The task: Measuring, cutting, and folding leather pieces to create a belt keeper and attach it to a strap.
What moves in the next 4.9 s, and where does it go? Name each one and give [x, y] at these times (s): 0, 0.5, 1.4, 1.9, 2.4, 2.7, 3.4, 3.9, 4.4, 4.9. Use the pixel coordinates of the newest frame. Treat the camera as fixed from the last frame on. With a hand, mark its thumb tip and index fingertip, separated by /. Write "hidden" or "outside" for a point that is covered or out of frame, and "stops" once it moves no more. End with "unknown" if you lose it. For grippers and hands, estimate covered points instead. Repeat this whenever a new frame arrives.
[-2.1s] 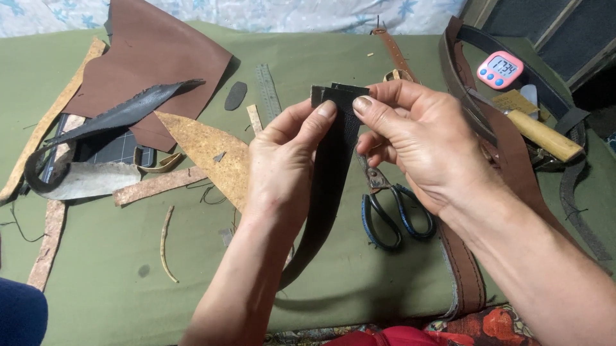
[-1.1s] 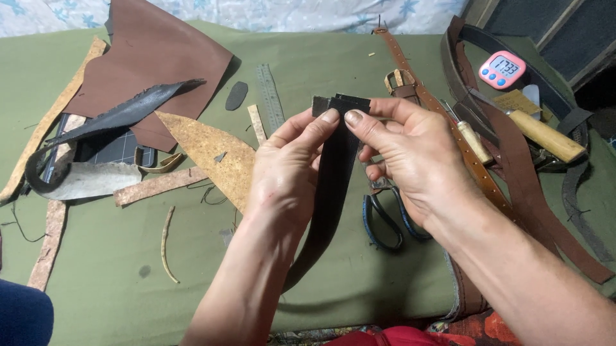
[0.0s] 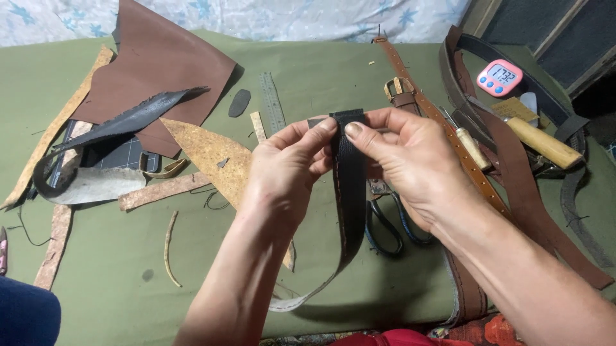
long black stitched leather strap: [350, 240] [365, 241] [361, 249] [358, 249] [359, 248] [356, 248] [354, 250] [349, 251] [342, 250] [330, 252]
small black leather keeper strip: [339, 122] [340, 128] [342, 134] [341, 133] [346, 132] [342, 130] [345, 135] stops
left hand: [332, 123]/[331, 126] [333, 131]/[333, 133] [335, 138]/[337, 141] [331, 139]/[323, 139] [333, 138]/[330, 143] [320, 133]/[328, 139] [339, 138]/[335, 139] [335, 143]/[332, 145] [333, 140]/[328, 141] [332, 141]/[327, 137]
right hand: [348, 131]/[352, 129] [349, 142]/[351, 132] [356, 131]/[362, 144] [356, 128]/[363, 144] [353, 131]/[356, 143] [353, 128]/[353, 140] [353, 132]/[350, 144] [345, 140]/[341, 148] [351, 137]/[362, 139] [347, 139]/[353, 140]

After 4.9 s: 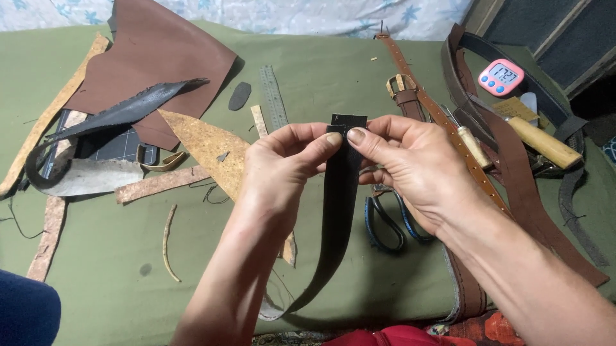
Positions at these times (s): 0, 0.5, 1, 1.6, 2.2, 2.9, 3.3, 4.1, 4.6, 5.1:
long black stitched leather strap: [332, 248] [339, 254] [339, 253] [343, 253] [339, 246] [329, 247] [326, 247] [317, 246] [363, 231] [355, 244]
small black leather keeper strip: [345, 132] [345, 142] [342, 139] [342, 141] [344, 125] [340, 127] [346, 131] [339, 133] [317, 93] [328, 113]
left hand: [336, 136]/[331, 132] [338, 149]/[334, 141] [333, 146]/[332, 136] [344, 153]/[333, 144] [327, 129]/[336, 118] [326, 132]/[331, 123] [331, 133]/[334, 130] [323, 125]/[330, 133] [303, 91]/[302, 101] [313, 110]/[316, 115]
right hand: [351, 134]/[357, 136] [349, 142]/[351, 148] [352, 144]/[360, 141] [349, 142]/[352, 143] [353, 130]/[358, 110] [346, 134]/[350, 116] [346, 137]/[348, 128] [354, 121]/[349, 128] [335, 151]/[331, 155] [335, 132]/[333, 116]

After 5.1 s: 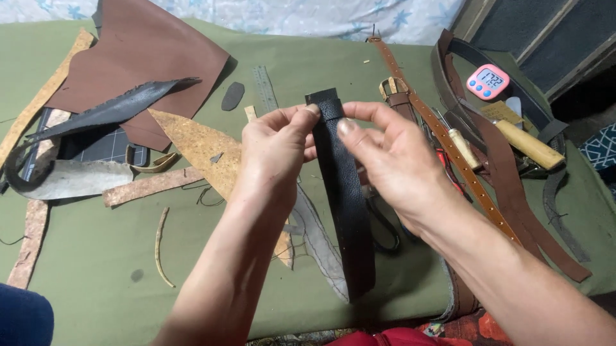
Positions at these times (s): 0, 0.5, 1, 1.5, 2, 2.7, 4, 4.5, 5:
long black stitched leather strap: [356, 240] [352, 242] [352, 243] [362, 236] [359, 227] [371, 228] stops
small black leather keeper strip: [329, 111] [331, 116] [343, 114] [356, 105] [344, 88] [367, 89] [359, 95] stops
left hand: [314, 107]/[316, 113] [319, 113]/[320, 117] [327, 112]/[329, 117] [340, 107]/[343, 113] [325, 85]/[333, 94] [350, 95]/[351, 93] [346, 106]/[343, 100] [342, 107]/[343, 102] [333, 108]/[338, 102]
right hand: [337, 129]/[334, 113] [342, 112]/[347, 125] [339, 119]/[347, 129] [354, 108]/[365, 124] [358, 113]/[356, 124] [362, 97]/[364, 95] [356, 107]/[395, 67] [356, 106]/[367, 77] [354, 107]/[363, 77]

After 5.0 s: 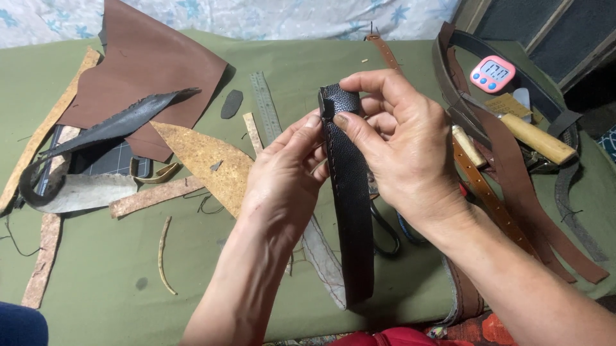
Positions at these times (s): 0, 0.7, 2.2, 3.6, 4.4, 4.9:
long black stitched leather strap: [356, 242] [355, 243] [280, 138] stops
small black leather keeper strip: [340, 103] [332, 107] [295, 162] [286, 145] [297, 152] [296, 168]
left hand: [317, 119]/[324, 111] [316, 122]/[313, 121] [289, 138]/[294, 142] [292, 126]/[289, 132] [305, 135]/[304, 150] [314, 142]/[314, 154]
right hand: [338, 117]/[343, 87] [336, 119]/[346, 91] [298, 130]/[304, 131] [383, 224]/[405, 209] [382, 215]/[386, 245] [375, 228]/[399, 199]

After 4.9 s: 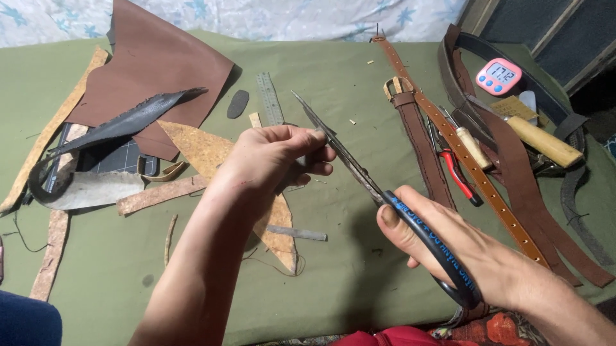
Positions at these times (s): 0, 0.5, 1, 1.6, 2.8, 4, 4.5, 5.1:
small black leather keeper strip: [303, 159] [301, 164] [300, 166] [300, 166] [307, 108] [339, 139] [336, 126] [335, 120]
large scissors with black and blue handles: [377, 194] [373, 195] [372, 197] [371, 196] [389, 189] stops
left hand: [321, 133]/[321, 145] [321, 139]/[323, 153] [318, 140]/[320, 150] [319, 142]/[323, 152] [318, 129]/[307, 121] [327, 133]/[333, 134] [332, 138]/[332, 125] [332, 138]/[332, 108]
right hand: [381, 217]/[404, 192] [377, 215]/[411, 241] [374, 208]/[397, 239] [374, 210]/[394, 244] [327, 130]/[328, 117] [343, 128]/[344, 138] [341, 133]/[342, 133] [338, 122]/[342, 119]

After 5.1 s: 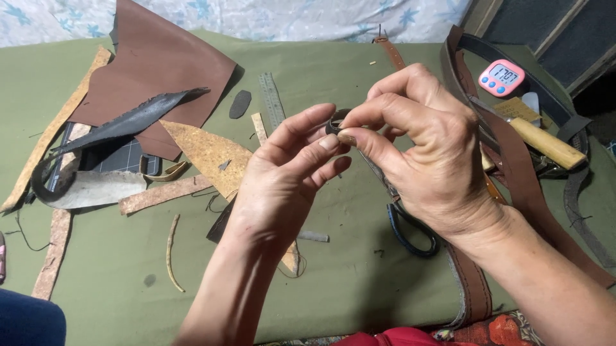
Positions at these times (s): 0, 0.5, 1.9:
left hand: [334, 140]/[334, 110] [321, 139]/[315, 113] [338, 135]/[321, 124]
right hand: [341, 124]/[345, 121] [331, 134]/[354, 92] [346, 130]/[344, 113]

